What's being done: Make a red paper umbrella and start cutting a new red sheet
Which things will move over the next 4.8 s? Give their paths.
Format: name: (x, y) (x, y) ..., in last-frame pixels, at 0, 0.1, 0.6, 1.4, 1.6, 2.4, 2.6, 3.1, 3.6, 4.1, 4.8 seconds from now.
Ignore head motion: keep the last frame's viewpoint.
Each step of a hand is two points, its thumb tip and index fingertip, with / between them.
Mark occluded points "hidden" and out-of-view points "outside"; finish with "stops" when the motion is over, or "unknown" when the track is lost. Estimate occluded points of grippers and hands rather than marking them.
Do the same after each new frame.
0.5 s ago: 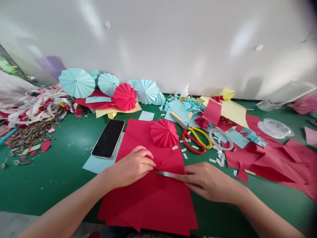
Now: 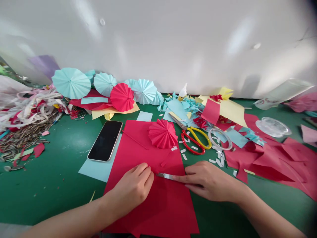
silver craft knife: (179, 178) (179, 178) (179, 177) (181, 177) (181, 179) (182, 178) (182, 179) (181, 177) (181, 175) (178, 172) (171, 166)
left hand: (145, 178)/(153, 174) (145, 181)/(155, 172) (145, 185)/(154, 171) (147, 181)/(157, 171) (147, 177)/(157, 170) (147, 178)/(158, 170) (146, 177)/(159, 171) stops
right hand: (186, 183)/(170, 177) (186, 183)/(170, 177) (188, 180)/(170, 174) (188, 180)/(171, 174) (189, 182)/(172, 176) (190, 182)/(174, 176) (190, 181)/(173, 175) (188, 180)/(173, 173) (187, 178)/(172, 172) (183, 175)/(169, 170) (174, 169)/(161, 163)

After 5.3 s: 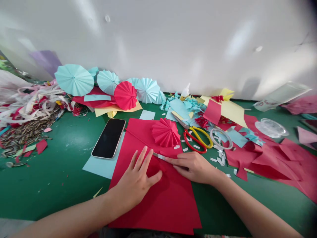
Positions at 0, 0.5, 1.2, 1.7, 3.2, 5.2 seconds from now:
silver craft knife: (173, 161) (189, 157) (198, 166) stops
white tape roll: (221, 138) (221, 138) (221, 138) (220, 135) (203, 125) hidden
left hand: (149, 177)/(161, 172) (155, 180)/(162, 170) (155, 176)/(163, 165) (153, 171)/(161, 167) (190, 134)/(188, 146) unknown
right hand: (176, 165)/(164, 158) (195, 161)/(181, 153) (201, 146)/(195, 143) (222, 141)/(219, 141) (208, 133)/(194, 130) (213, 140)/(203, 142)

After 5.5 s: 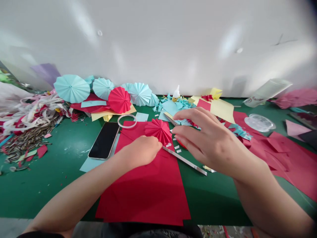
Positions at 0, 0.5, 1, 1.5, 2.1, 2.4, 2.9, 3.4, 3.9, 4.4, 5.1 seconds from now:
small red paper strip: (163, 153) (166, 149) (169, 145) (168, 133) (170, 139) (171, 140) (172, 140) (170, 138) (170, 138) (169, 135) (167, 132)
small piece of white tape: (171, 131) (173, 132) (176, 133) (181, 142) (177, 144) (175, 144) (174, 141) (174, 138) (173, 136) (171, 134) hidden
left hand: (157, 150)/(156, 153) (164, 155)/(168, 155) (166, 151)/(170, 153) (167, 139)/(171, 131) (169, 143)/(173, 133) (171, 145)/(173, 134) (170, 145)/(176, 132) (167, 138)/(168, 127) (168, 139)/(169, 126) (165, 142)/(173, 134) (164, 141)/(172, 132)
right hand: (184, 134)/(177, 137) (187, 136)/(180, 139) (189, 136)/(182, 140) (193, 139)/(186, 146) (185, 143)/(181, 129) (183, 141)/(179, 129) (179, 142)/(176, 132) (179, 132)/(185, 124) (178, 136)/(180, 141) (176, 139)/(177, 143) (179, 140)/(175, 145)

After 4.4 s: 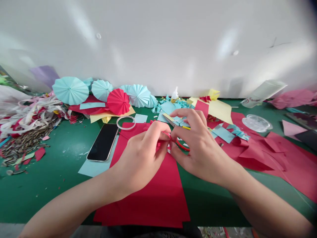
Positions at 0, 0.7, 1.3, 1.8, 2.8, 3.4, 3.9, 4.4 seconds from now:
small red paper strip: (167, 137) (165, 134) (166, 136) (164, 133) stops
left hand: (163, 144)/(171, 136) (162, 143)/(170, 134) (163, 144)/(170, 135) (162, 143)/(171, 130) (159, 143)/(168, 130) (160, 142)/(165, 134) stops

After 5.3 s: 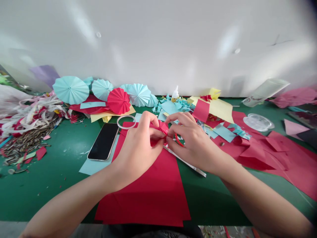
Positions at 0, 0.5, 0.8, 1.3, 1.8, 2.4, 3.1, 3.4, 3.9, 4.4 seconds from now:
small red paper strip: (163, 133) (165, 134) (164, 133) (165, 135) (165, 133) (168, 143) stops
small piece of white tape: hidden hidden hidden hidden (170, 130) (171, 136) hidden hidden hidden (170, 139)
left hand: (161, 140)/(160, 130) (162, 138)/(158, 130) (161, 138)/(159, 128) (163, 139)/(161, 128) (162, 134)/(157, 122) (166, 141)/(173, 145) (165, 139)/(170, 143) (165, 143)/(167, 150) (165, 146)/(169, 150) (163, 144)/(166, 150)
right hand: (170, 136)/(172, 143) (173, 136)/(172, 142) (174, 135)/(172, 141) (170, 133)/(172, 140) (170, 130)/(171, 128) (175, 136)/(174, 138) (175, 135)/(173, 141) (174, 141)/(173, 148) (173, 144)/(172, 151) (174, 140)/(175, 149)

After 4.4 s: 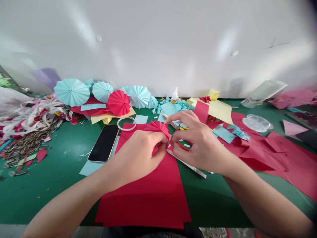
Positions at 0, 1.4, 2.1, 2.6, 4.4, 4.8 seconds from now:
small red paper strip: (167, 142) (165, 140) (167, 137) (166, 138) (165, 134) (161, 138)
left hand: (163, 146)/(166, 151) (159, 144)/(165, 147) (163, 139)/(168, 143) (161, 140)/(164, 145) unknown
right hand: (174, 141)/(175, 151) (182, 132)/(185, 142) (182, 126)/(174, 114) (186, 122)/(182, 110) (172, 165)/(166, 172) (175, 147)/(171, 150)

